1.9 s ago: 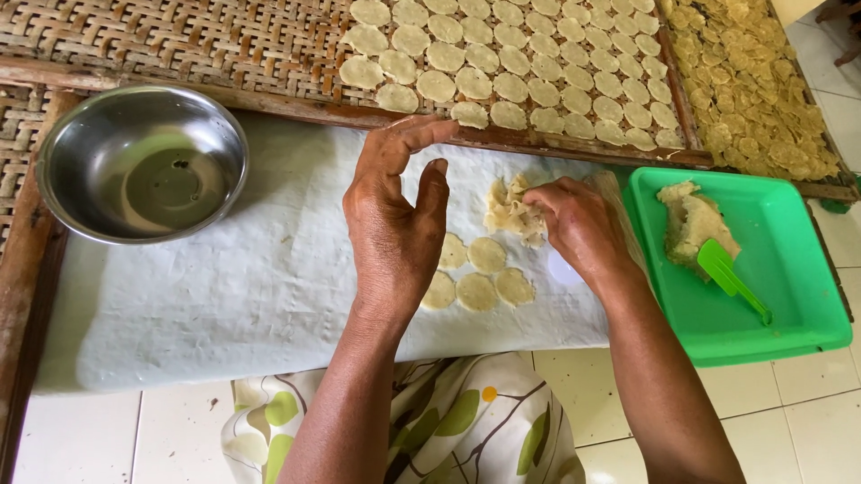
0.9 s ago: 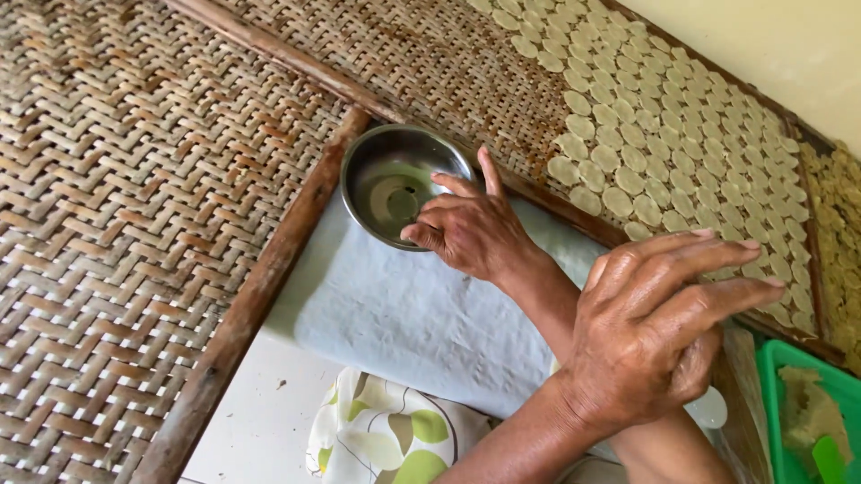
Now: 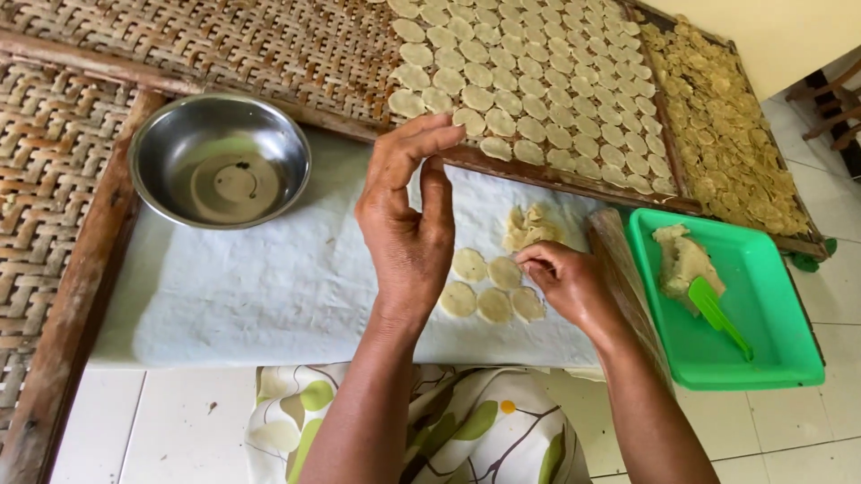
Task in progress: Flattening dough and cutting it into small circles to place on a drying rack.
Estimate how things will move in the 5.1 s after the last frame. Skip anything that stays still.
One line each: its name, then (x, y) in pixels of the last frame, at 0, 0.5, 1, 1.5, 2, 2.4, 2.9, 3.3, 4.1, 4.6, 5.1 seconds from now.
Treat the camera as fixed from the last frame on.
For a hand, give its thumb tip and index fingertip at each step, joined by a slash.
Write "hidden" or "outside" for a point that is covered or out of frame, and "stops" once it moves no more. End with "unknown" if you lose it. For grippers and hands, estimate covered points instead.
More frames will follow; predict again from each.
thin round dough disc: (504, 272) (499, 271) (503, 273) (500, 277) (497, 268) (512, 268) (542, 250) (514, 248) (463, 128) (384, 22) (391, 29)
left hand: (433, 164)/(455, 132) (439, 168)/(461, 139) (438, 169)/(456, 140) (453, 181)/(471, 154) (455, 178)/(473, 151) (465, 184)/(481, 157) (496, 224)/(509, 214) (467, 227)/(494, 215) (418, 232)/(420, 207) (442, 281)/(447, 255) (445, 276)/(451, 253)
right hand: (524, 267)/(521, 262) (491, 282)/(499, 269) (514, 270)/(502, 257) (523, 268)/(511, 251) (496, 280)/(495, 258) (525, 276)/(519, 257) (575, 254)/(567, 233) (553, 239)/(539, 226) (487, 122)/(481, 111) (400, 23)/(403, 11) (417, 34)/(417, 24)

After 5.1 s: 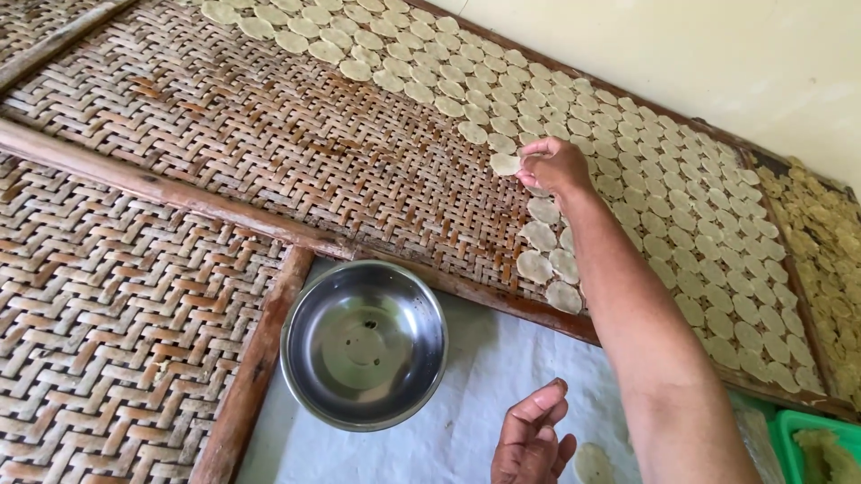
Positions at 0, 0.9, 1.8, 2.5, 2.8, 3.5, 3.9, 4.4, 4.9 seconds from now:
thin round dough disc: (593, 464) (593, 464) (593, 464) (593, 464) (619, 466) (611, 461) (624, 464) (621, 413) (476, 171)
left hand: (548, 429)/(552, 399) (552, 434)/(559, 402) (544, 417)/(544, 389) (522, 383)/(528, 344) (525, 378)/(534, 341) (525, 380)/(535, 345) (531, 385)/(540, 347) (536, 394)/(544, 363) (513, 395)/(521, 367)
right hand: (523, 163)/(522, 153) (524, 163)/(527, 153) (549, 173)/(548, 165) (641, 453)/(638, 440) (597, 448)/(602, 435) (602, 443)/(592, 423) (625, 440)/(602, 430) (626, 388)/(619, 364) (492, 164)/(491, 151)

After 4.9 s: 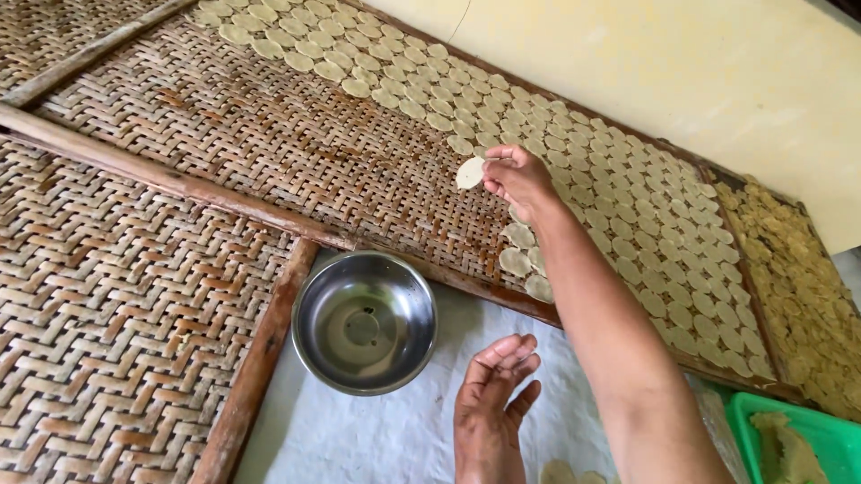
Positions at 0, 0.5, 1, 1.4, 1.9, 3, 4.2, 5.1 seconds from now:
thin round dough disc: (471, 172) (489, 186) (490, 189) (490, 188) (500, 184) stops
thin round dough disc: (557, 473) (557, 473) (557, 473) (557, 473) (557, 473) (555, 449) (599, 400) (603, 426)
left hand: (505, 366)/(512, 342) (507, 366)/(517, 343) (508, 368)/(518, 343) (510, 368)/(519, 342) (499, 361)/(510, 337) (498, 331)/(506, 298) (540, 366)/(554, 353) (584, 384)/(577, 358)
right hand: (485, 167)/(484, 155) (507, 192)/(507, 177) (514, 192)/(510, 178) (520, 197)/(509, 177) (538, 201)/(513, 183) (563, 481)/(571, 459) (632, 404)/(617, 386) (616, 419)/(615, 394)

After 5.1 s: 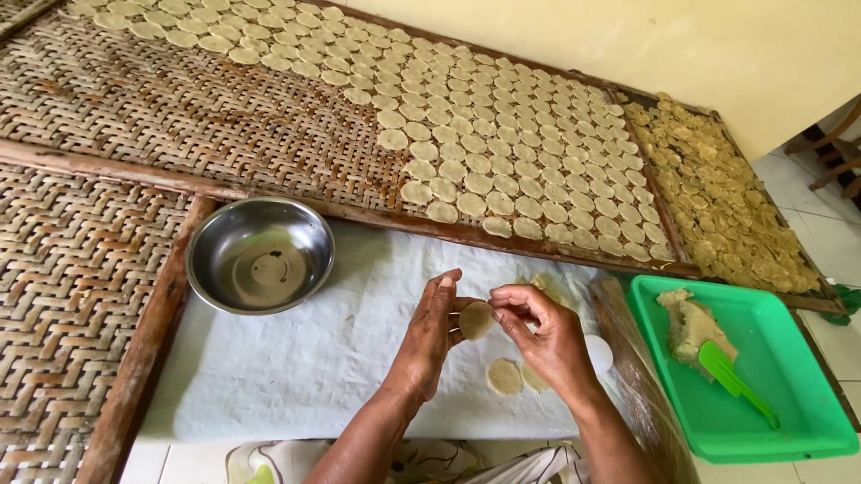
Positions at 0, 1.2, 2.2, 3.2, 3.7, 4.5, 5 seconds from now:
thin round dough disc: (475, 320) (361, 157) (379, 163) (387, 160) stops
thin round dough disc: (504, 376) (504, 376) (504, 376) (504, 376) (504, 376) (507, 356) (523, 315)
left hand: (443, 283)/(459, 273) (404, 278)/(427, 264) (407, 280)/(430, 265) (370, 266)/(406, 251) (384, 255)/(403, 234) (405, 252)/(419, 235) (469, 289)/(493, 287)
right hand: (497, 317)/(493, 296) (390, 154)/(390, 145) (408, 167)/(409, 153) (435, 156)/(418, 150) (509, 330)/(510, 322) (516, 353)/(509, 336) (552, 315)/(544, 298)

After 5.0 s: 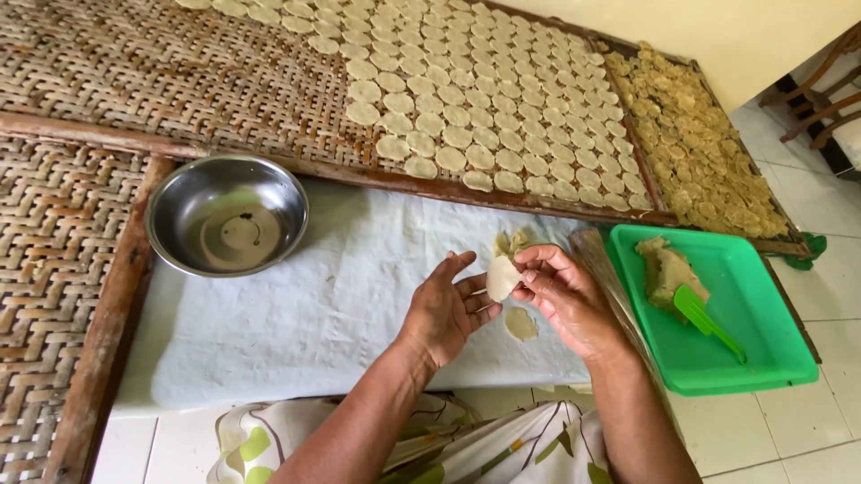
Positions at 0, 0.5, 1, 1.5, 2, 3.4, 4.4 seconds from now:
thin round dough disc: (502, 278) (498, 279) (498, 286) (495, 297) (477, 234) (380, 156) (369, 140)
left hand: (449, 253)/(472, 252) (448, 252)/(479, 249) (456, 252)/(487, 254) (468, 255)/(466, 241) (454, 261)/(440, 230) (459, 274)/(433, 227) (413, 241)/(404, 204)
right hand: (530, 277)/(523, 261) (523, 281)/(519, 274) (543, 278)/(539, 282) (516, 288)/(506, 268) (499, 225)/(490, 217) (408, 153)/(400, 142) (464, 169)/(446, 161)

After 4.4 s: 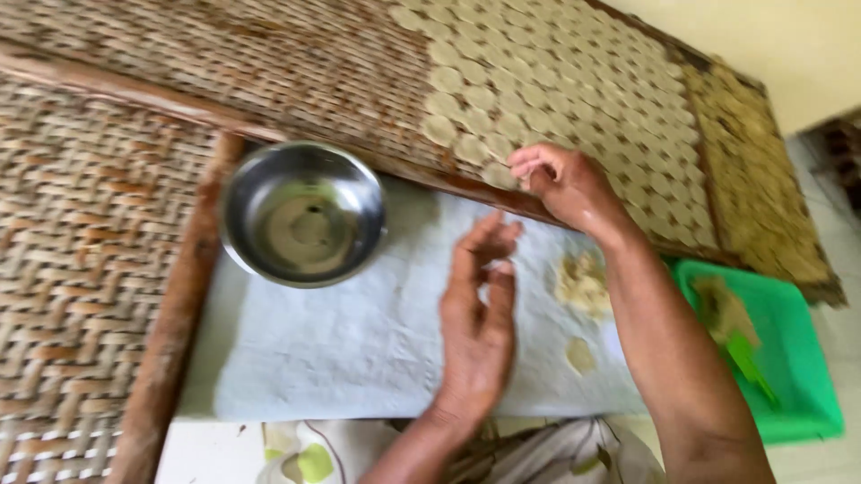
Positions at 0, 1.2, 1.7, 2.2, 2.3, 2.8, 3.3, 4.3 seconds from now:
clump of dough scraps: (583, 284) (597, 315) (619, 364) (602, 361) (591, 354) (596, 351) (601, 366) (559, 304)
left hand: (505, 261)/(497, 217) (540, 259)/(546, 231) (543, 265)/(551, 239) (540, 263)/(550, 237) (542, 263)/(550, 236) (539, 263)/(548, 235) (538, 264)/(549, 236) (531, 257)/(541, 228)
right hand: (535, 176)/(516, 163) (571, 311)/(573, 285) (596, 337)/(594, 330) (556, 355)/(558, 315) (543, 352)/(544, 318) (568, 328)/(565, 316) (561, 359)/(556, 318) (564, 300)/(551, 293)

